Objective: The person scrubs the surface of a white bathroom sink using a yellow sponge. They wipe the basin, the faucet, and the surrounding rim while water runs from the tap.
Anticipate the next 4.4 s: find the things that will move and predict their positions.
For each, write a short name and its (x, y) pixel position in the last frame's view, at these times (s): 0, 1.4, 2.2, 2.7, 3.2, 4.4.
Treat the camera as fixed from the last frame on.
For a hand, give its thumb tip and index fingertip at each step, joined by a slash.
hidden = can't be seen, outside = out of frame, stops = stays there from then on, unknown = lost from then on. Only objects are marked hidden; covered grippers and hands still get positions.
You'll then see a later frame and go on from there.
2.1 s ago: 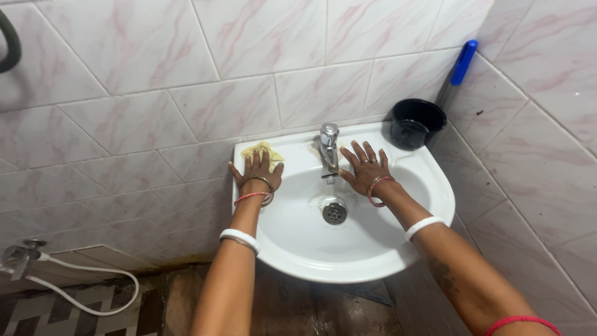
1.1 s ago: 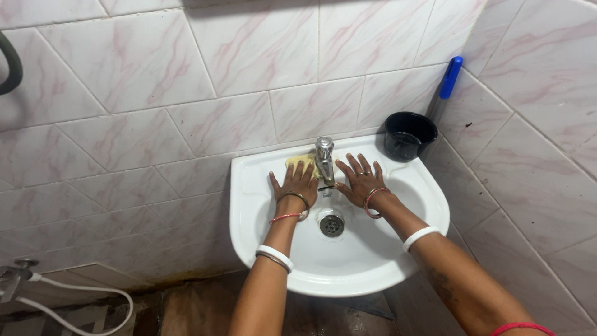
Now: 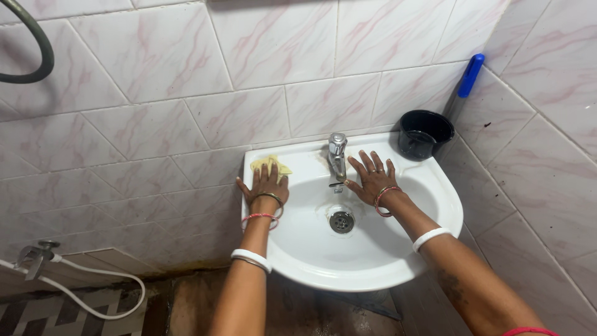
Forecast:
yellow sponge cloth: (270, 167) (272, 166) (295, 160) (277, 184) (315, 163) (268, 168)
left hand: (283, 179)/(273, 164) (285, 178)/(274, 162) (307, 172)/(299, 155) (295, 198)/(282, 179) (327, 177)/(327, 164) (279, 178)/(271, 164)

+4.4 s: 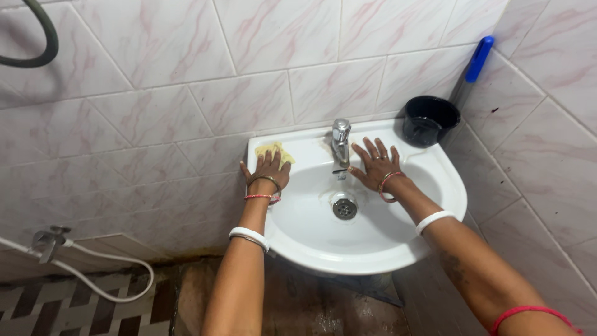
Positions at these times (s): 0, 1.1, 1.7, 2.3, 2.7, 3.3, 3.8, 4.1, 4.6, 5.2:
yellow sponge cloth: (273, 154) (278, 165) (277, 160) (282, 145) (320, 145) (286, 145) (303, 145) (317, 146) (275, 158) (276, 149)
left hand: (285, 164)/(277, 150) (308, 178)/(279, 162) (312, 174)/(278, 156) (315, 162)/(286, 142) (341, 171)/(330, 144) (298, 157)/(290, 141) (318, 161)/(310, 142) (328, 161)/(323, 143) (292, 171)/(278, 153) (295, 163)/(280, 145)

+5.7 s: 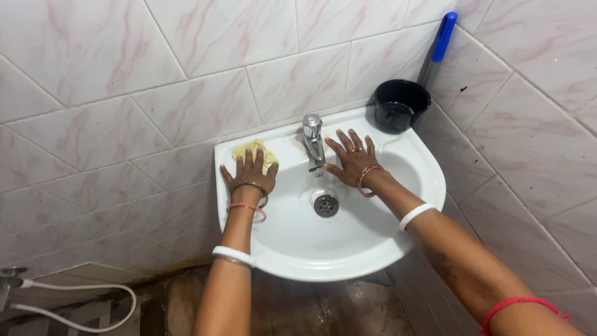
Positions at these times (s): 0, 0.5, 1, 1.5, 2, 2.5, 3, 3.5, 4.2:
yellow sponge cloth: (254, 153) (286, 152) (293, 155) (292, 149) (287, 144) (244, 166) (243, 163) (269, 157) (248, 155)
left hand: (275, 166)/(259, 148) (301, 167)/(292, 149) (305, 170)/(300, 152) (309, 165)/(302, 148) (299, 156)/(297, 142) (260, 175)/(250, 158) (262, 174)/(248, 158) (290, 169)/(277, 152) (267, 166)/(253, 149)

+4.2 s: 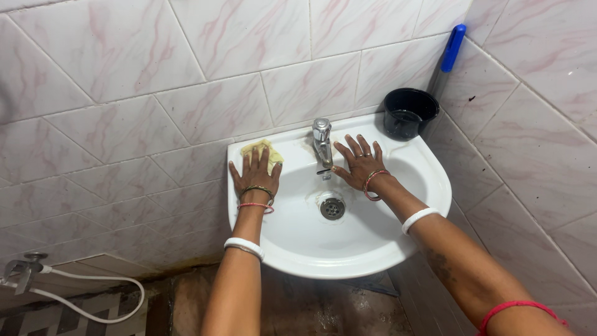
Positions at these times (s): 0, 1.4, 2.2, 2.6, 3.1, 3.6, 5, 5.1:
yellow sponge cloth: (261, 153) (300, 149) (289, 156) (286, 159) (287, 150) (298, 154) (358, 155) (357, 135)
left hand: (279, 164)/(265, 148) (328, 177)/(309, 147) (313, 176)/(295, 151) (268, 182)/(253, 163) (276, 189)/(254, 162) (272, 186)/(255, 162) (275, 188)/(259, 160) (278, 186)/(260, 158)
right hand: (333, 171)/(336, 145) (334, 172)/(338, 144) (343, 166)/(339, 142) (299, 162)/(292, 139) (276, 173)/(273, 153) (286, 181)/(286, 155) (369, 156)/(357, 149) (370, 147)/(357, 132)

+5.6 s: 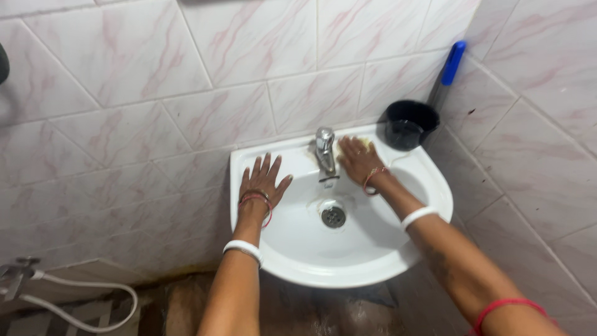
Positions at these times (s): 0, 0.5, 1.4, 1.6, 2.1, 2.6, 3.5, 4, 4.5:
yellow sponge cloth: (356, 147) (357, 144) (360, 146) (348, 146) (349, 151) (367, 154) (358, 152) stops
right hand: (340, 159)/(341, 141) (344, 156)/(342, 139) (349, 151)/(350, 141) (336, 157)/(335, 145) (334, 175)/(336, 146) (364, 171)/(354, 150) (342, 177)/(344, 148) (343, 188)/(341, 151) (342, 185)/(343, 150)

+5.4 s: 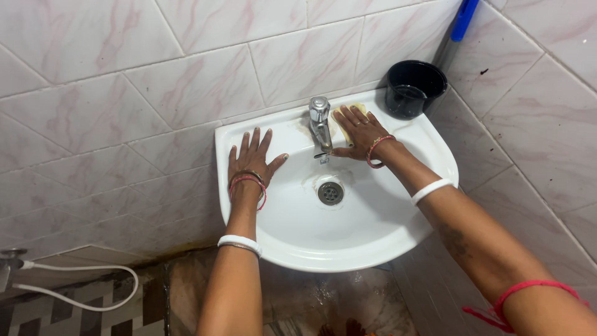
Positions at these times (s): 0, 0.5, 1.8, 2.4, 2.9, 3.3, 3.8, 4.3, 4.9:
yellow sponge cloth: (351, 119) (351, 118) (353, 128) (354, 129) (355, 123) (358, 118) (355, 122) (359, 125) (369, 113)
right hand: (333, 155)/(335, 113) (335, 156)/(337, 114) (336, 168)/(338, 123) (339, 171)/(341, 125) (337, 162)/(340, 116) (337, 157)/(341, 112) (337, 160)/(340, 117) (340, 163)/(343, 119) (345, 148)/(353, 106)

